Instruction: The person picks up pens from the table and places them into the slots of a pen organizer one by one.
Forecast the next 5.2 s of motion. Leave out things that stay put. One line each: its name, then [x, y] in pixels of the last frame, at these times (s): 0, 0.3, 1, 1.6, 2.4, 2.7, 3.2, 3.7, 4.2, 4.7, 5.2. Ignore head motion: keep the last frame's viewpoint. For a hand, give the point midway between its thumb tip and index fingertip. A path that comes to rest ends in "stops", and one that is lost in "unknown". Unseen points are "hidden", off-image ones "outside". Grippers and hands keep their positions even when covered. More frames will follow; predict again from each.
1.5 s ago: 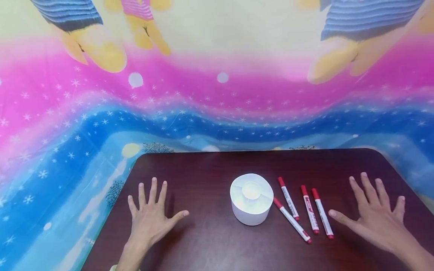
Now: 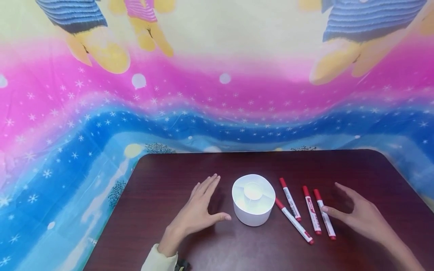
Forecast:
white marker with red cap: [325, 215] [325, 215] [325, 215] [325, 215] [317, 198] [305, 188] [289, 174] [278, 176] [273, 181] [265, 184] [245, 178]
left hand: [227, 197] [231, 196] [238, 195] [242, 196] stops
right hand: [334, 195] [333, 196] [327, 201] [321, 203] [316, 187] [307, 177] [294, 167] [283, 167] [277, 171] [274, 172] [280, 169]

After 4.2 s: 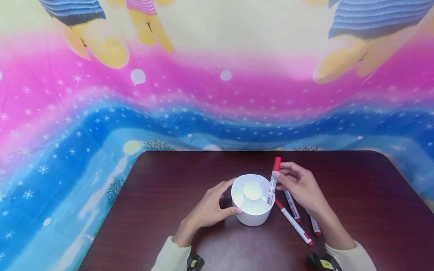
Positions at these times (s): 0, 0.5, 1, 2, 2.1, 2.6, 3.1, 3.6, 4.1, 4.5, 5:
white marker with red cap: [273, 181] [265, 185] [242, 180] stops
white marker with red cap: [315, 225] [315, 225] [315, 225] [315, 225] [315, 225] [315, 225] [311, 214] [311, 212] [302, 189] [290, 179] [285, 174]
right hand: [277, 171] [274, 172] [281, 169] [313, 181] [316, 183] [317, 193] [312, 199] [311, 199] [305, 179] [294, 169] [288, 165]

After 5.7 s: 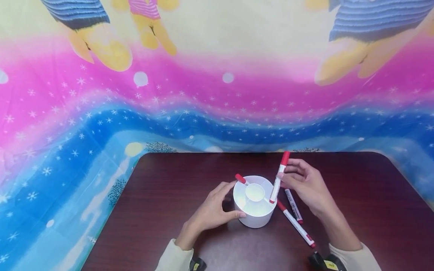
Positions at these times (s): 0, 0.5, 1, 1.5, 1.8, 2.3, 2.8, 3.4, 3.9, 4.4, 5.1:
white marker with red cap: [243, 181] [243, 181] [243, 181] [243, 181] [243, 181] [238, 190] [240, 201] stops
white marker with red cap: [279, 178] [276, 181] [275, 181] [270, 182] [267, 186] [256, 177] [242, 179] stops
white marker with red cap: [294, 205] [294, 205] [294, 205] [294, 205] [294, 205] [294, 205] [294, 205] [294, 205] [291, 202] [293, 201] [296, 185]
right hand: [284, 168] [280, 171] [278, 172] [276, 174] [280, 171] [292, 171] [299, 179] [298, 188] [293, 192] [292, 194] [298, 176]

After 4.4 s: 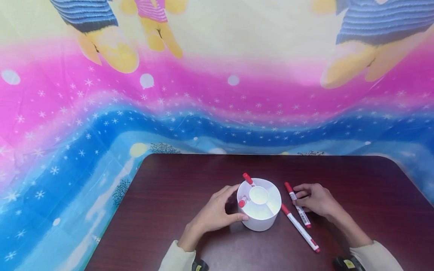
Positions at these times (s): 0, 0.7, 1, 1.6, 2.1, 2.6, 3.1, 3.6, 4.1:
white marker with red cap: [298, 205] [301, 188] [301, 180] [292, 177] [284, 177] [283, 180] [281, 182] [280, 184] [278, 184]
right hand: [296, 197] [303, 179] [304, 173] [295, 169] [290, 169] [287, 171] [287, 171] [284, 174] [282, 174]

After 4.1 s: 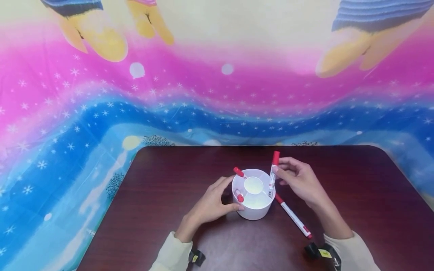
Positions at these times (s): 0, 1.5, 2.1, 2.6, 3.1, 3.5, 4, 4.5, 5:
white marker with red cap: [273, 175] [244, 172] stops
white marker with red cap: [294, 217] [294, 217] [294, 217] [294, 217] [294, 217] [294, 217] [294, 217] [294, 212] [293, 189]
right hand: [276, 165] [298, 172] [300, 189] [295, 195] [291, 201] [289, 205] [287, 209] [290, 202] [292, 180]

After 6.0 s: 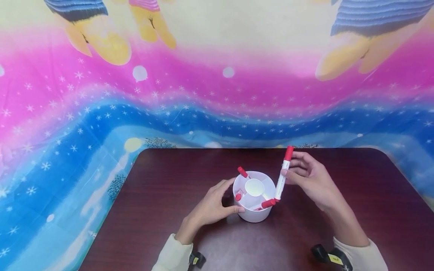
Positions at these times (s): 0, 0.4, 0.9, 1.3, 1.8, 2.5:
white marker with red cap: [283, 174] [285, 173] [280, 175] [279, 177] [278, 180] [274, 180]
right hand: [288, 163] [289, 163] [285, 165] [285, 166] [286, 172] [280, 170]

